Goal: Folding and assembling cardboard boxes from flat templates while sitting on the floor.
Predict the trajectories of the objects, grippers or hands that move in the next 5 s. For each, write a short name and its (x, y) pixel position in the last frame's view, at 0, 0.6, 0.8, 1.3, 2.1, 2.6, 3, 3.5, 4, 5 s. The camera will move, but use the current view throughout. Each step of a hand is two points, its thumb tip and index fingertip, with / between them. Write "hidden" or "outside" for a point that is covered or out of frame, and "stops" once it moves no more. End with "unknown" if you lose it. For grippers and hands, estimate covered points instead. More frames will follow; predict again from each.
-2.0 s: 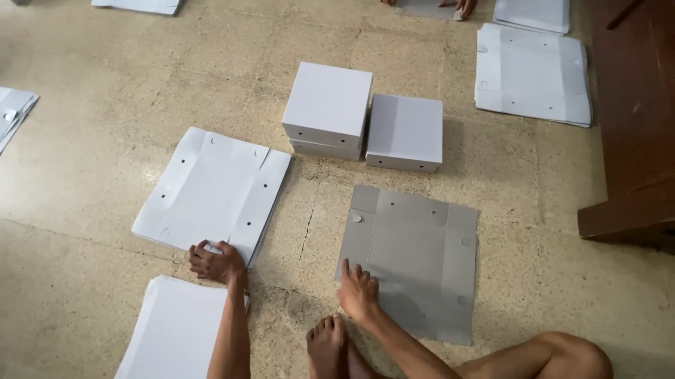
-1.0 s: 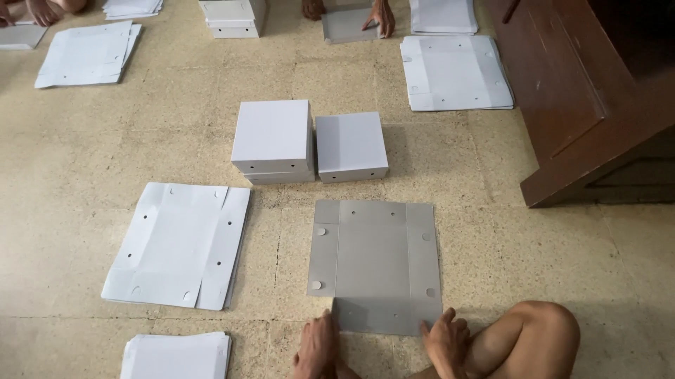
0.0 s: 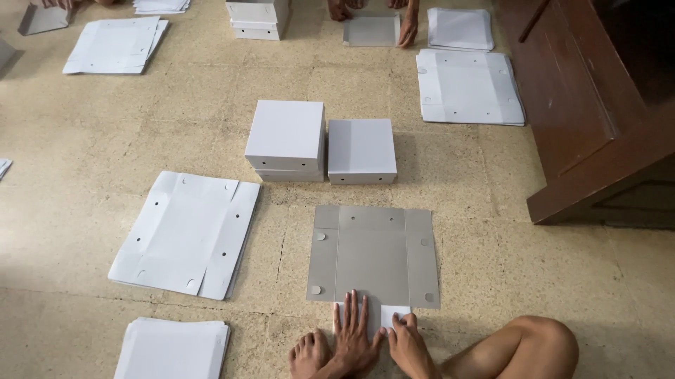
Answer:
left hand: (357, 327)/(340, 305) (397, 315)/(392, 285) (398, 315)/(392, 290) (391, 317)/(387, 282) (393, 316)/(389, 283) (393, 317)/(387, 290) (395, 314)/(388, 279) (394, 316)/(388, 280) (395, 317)/(385, 280) (401, 325)/(392, 281)
right hand: (389, 331)/(395, 317) (416, 306)/(428, 291) (425, 294)/(442, 281) (390, 295)/(388, 289) (390, 270)/(398, 252) (390, 264)/(395, 243) (396, 301)/(402, 276) (391, 269)/(397, 246) (391, 274)/(398, 251) (395, 280)/(401, 256)

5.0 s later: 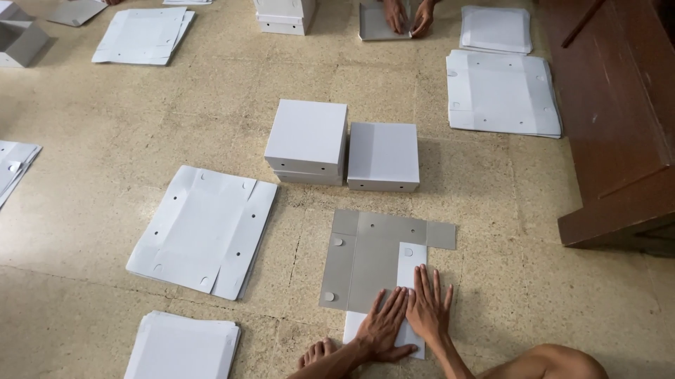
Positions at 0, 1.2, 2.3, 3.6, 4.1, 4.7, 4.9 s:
left hand: (416, 346)/(409, 297) (416, 346)/(403, 295) (415, 352)/(400, 294) (397, 333)/(402, 292) (401, 321)/(396, 285) (335, 290)/(315, 269) (340, 285)/(341, 272)
right hand: (411, 293)/(420, 269) (409, 303)/(420, 279) (410, 320)/(418, 294) (406, 308)/(412, 281) (389, 314)/(400, 287) (370, 319)/(396, 288) (370, 318)/(395, 288)

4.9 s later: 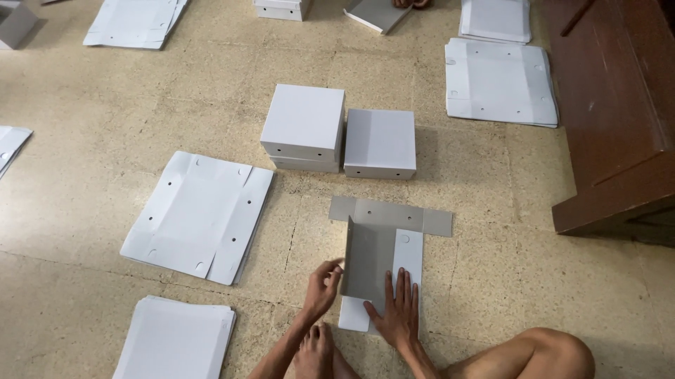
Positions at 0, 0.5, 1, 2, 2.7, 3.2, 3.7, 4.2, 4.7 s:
left hand: (338, 270)/(338, 257) (368, 271)/(367, 246) (369, 251)/(365, 224) (370, 289)/(363, 263) (402, 323)/(401, 279) stops
right hand: (366, 303)/(391, 274) (367, 302)/(372, 277) (367, 303)/(371, 279) (373, 307)/(377, 280) (396, 293)/(406, 273) (395, 253)/(405, 238) (404, 295)/(409, 281) (405, 292)/(411, 282) (410, 251)/(416, 240)

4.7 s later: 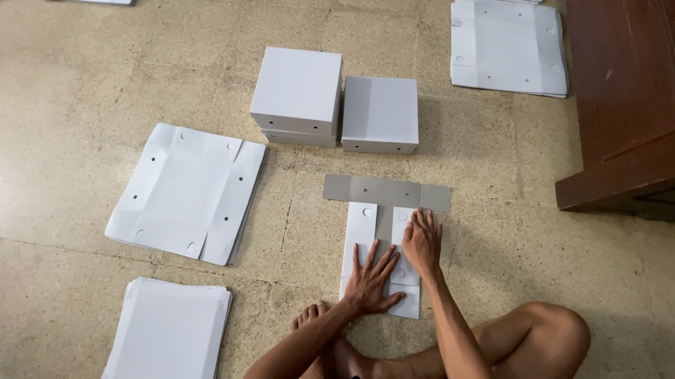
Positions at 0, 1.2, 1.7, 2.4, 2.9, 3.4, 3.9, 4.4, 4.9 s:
right hand: (409, 227)/(415, 215) (427, 231)/(444, 216) (446, 205)/(457, 212) (392, 218)/(412, 205) (397, 210)/(412, 193) (397, 217)/(412, 198) (397, 218)/(411, 196) (395, 208)/(409, 186) (394, 223)/(406, 199)

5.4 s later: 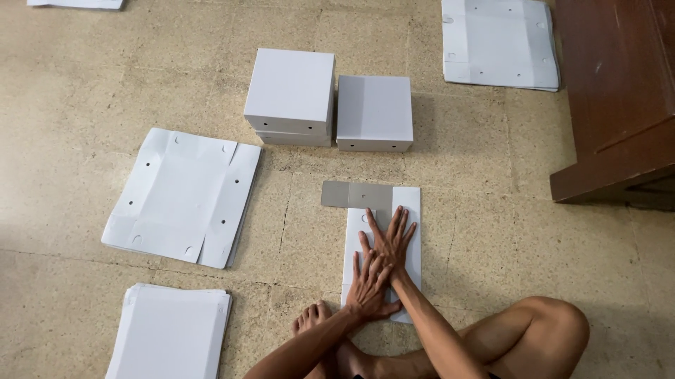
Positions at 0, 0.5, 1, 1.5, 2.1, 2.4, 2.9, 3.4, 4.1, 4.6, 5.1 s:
left hand: (403, 306)/(391, 262) (400, 298)/(389, 261) (353, 217)/(333, 208) (332, 193)/(318, 189) (364, 202)/(360, 190) (366, 204)/(361, 186) (364, 217)/(357, 197) (373, 230)/(358, 206) (374, 215)/(358, 190) (379, 218)/(361, 188) (383, 228)/(358, 202)
right hand: (360, 235)/(370, 210) (354, 240)/(362, 215) (355, 238)/(362, 214) (355, 237)/(363, 214) (355, 238)/(364, 216) (355, 238)/(364, 219) (356, 241)/(366, 217) (363, 245)/(364, 215) (355, 239)/(372, 217) (356, 239)/(377, 217) (360, 250)/(378, 222)

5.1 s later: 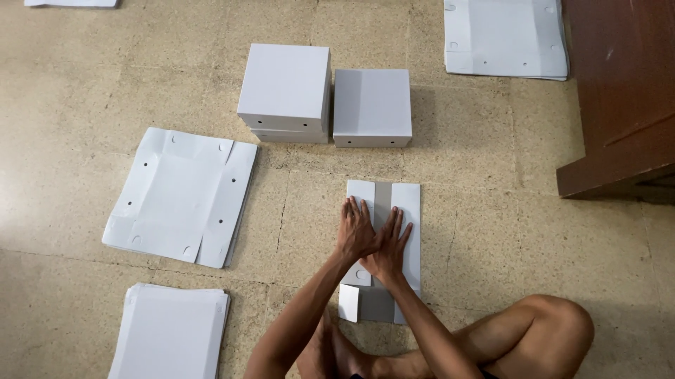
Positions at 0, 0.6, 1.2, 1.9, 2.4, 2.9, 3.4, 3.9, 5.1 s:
left hand: (386, 228)/(361, 202) (381, 234)/(361, 205) (387, 203)/(366, 176) (384, 235)/(363, 204) (384, 231)/(361, 200) (380, 211)/(360, 179) (373, 233)/(356, 206) (373, 229)/(356, 205) (369, 235)/(354, 209)
right hand: (362, 251)/(381, 222) (357, 248)/(368, 216) (355, 238)/(367, 221) (358, 248)/(369, 219) (364, 246)/(375, 222) (358, 239)/(371, 218) (362, 246)/(366, 213) stops

